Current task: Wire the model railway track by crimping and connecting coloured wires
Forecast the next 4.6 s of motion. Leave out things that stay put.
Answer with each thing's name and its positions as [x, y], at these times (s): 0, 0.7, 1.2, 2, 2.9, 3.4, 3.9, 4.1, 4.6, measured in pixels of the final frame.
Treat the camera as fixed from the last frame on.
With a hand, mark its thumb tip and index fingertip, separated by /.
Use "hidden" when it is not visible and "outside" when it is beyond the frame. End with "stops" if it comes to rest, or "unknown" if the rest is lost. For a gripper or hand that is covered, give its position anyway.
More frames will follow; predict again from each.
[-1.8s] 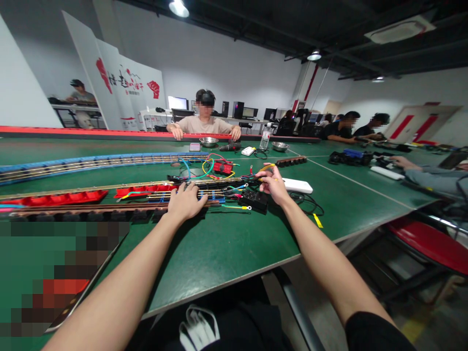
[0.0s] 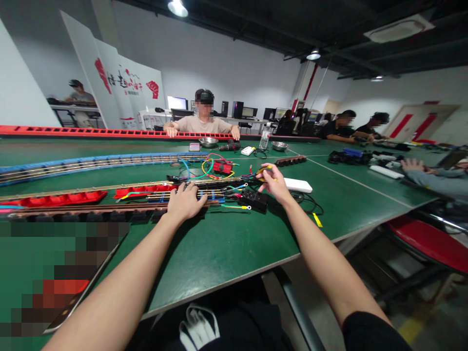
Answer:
yellow-handled pliers: [262, 174] [258, 177] [249, 186] [252, 184] [259, 176] [262, 176] [265, 175] [270, 170] [268, 173]
black wired switch block: hidden hidden [259, 159] [263, 162] [268, 164] hidden hidden hidden hidden
right hand: [263, 171]/[262, 166] [261, 185]/[251, 175] [259, 190]/[240, 187] [253, 193]/[245, 180] [254, 182]/[256, 174] unknown

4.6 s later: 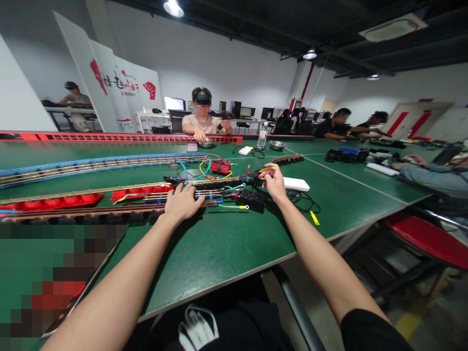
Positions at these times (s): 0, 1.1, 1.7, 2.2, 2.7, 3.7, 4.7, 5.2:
yellow-handled pliers: [265, 173] [257, 176] [249, 183] [249, 182] [251, 177] [260, 176] [256, 163] [251, 175]
right hand: [265, 177]/[265, 167] [253, 175]/[250, 172] [245, 186]/[241, 183] [250, 190]/[243, 190] [249, 178]/[247, 169] [270, 163]/[266, 175] [255, 154]/[254, 161] [250, 168]/[247, 173]

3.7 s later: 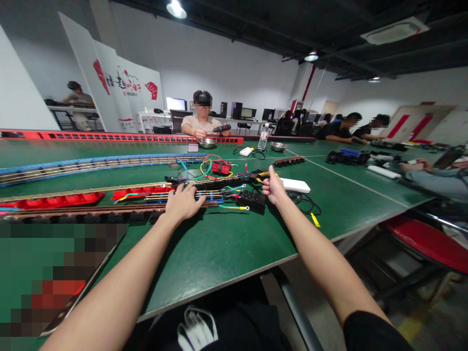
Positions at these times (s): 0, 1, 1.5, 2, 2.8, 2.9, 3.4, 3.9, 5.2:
yellow-handled pliers: [261, 177] [257, 165] [252, 177] [251, 179] [247, 182] [248, 182] [251, 182] [254, 175] [262, 177]
right hand: [272, 165]/[268, 176] [257, 156]/[255, 162] [251, 169]/[248, 174] [247, 174]/[244, 177] [245, 188]/[241, 186] [246, 189]/[241, 187] [245, 183]/[242, 178] [256, 164]/[253, 171] [269, 165]/[260, 172]

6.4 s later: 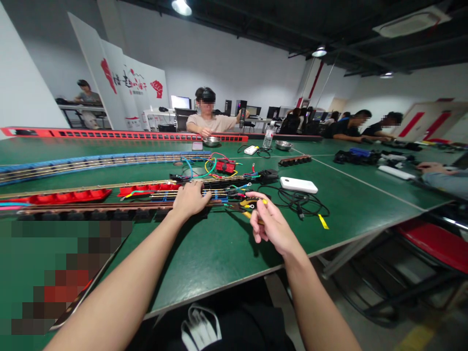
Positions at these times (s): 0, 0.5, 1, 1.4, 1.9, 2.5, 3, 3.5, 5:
yellow-handled pliers: [251, 209] [244, 222] [238, 227] [238, 225] [238, 222] [238, 218] [244, 214] [239, 215] [255, 202]
right hand: [255, 202]/[245, 196] [240, 232]/[228, 207] [242, 236]/[222, 220] [235, 245]/[232, 215] [234, 243]/[235, 212] [234, 232]/[237, 208] [245, 224]/[242, 200] [234, 231]/[241, 205] [265, 211]/[271, 190]

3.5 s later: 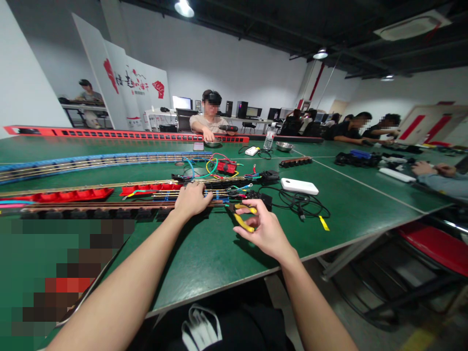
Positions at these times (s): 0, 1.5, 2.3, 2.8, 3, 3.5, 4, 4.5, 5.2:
yellow-handled pliers: [241, 215] [257, 203] [243, 214] [236, 207] [235, 207] [234, 211] [244, 206] [248, 204] [248, 203]
black wired socket block: [264, 199] [264, 199] [264, 199] [261, 192] [261, 188] [262, 200] stops
right hand: [236, 231]/[243, 206] [267, 211]/[273, 191] [243, 221]/[232, 203] [246, 227]/[222, 220] [243, 227]/[221, 226] [234, 229]/[226, 218] [251, 204]/[244, 200] [247, 205]/[243, 199] [251, 204]/[246, 195]

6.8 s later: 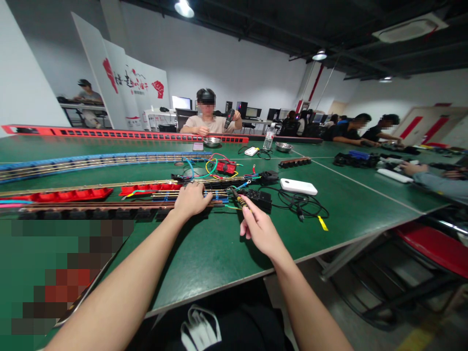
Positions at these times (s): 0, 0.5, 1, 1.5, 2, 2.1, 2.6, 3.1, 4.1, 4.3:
yellow-handled pliers: [241, 203] [244, 203] [248, 203] [271, 176] [269, 178] [267, 178] [266, 177] [263, 178] [252, 184] [252, 186]
black wired switch block: [269, 177] [269, 177] [269, 177] hidden hidden hidden hidden hidden [263, 160] [266, 162]
right hand: [244, 208]/[241, 195] [254, 199]/[246, 194] [250, 209]/[248, 198] [275, 164]/[274, 171] [276, 167]/[272, 173] [275, 167]/[270, 169] [260, 180]/[263, 166] [264, 182]/[259, 173] [264, 188]/[245, 185] [262, 191]/[245, 184]

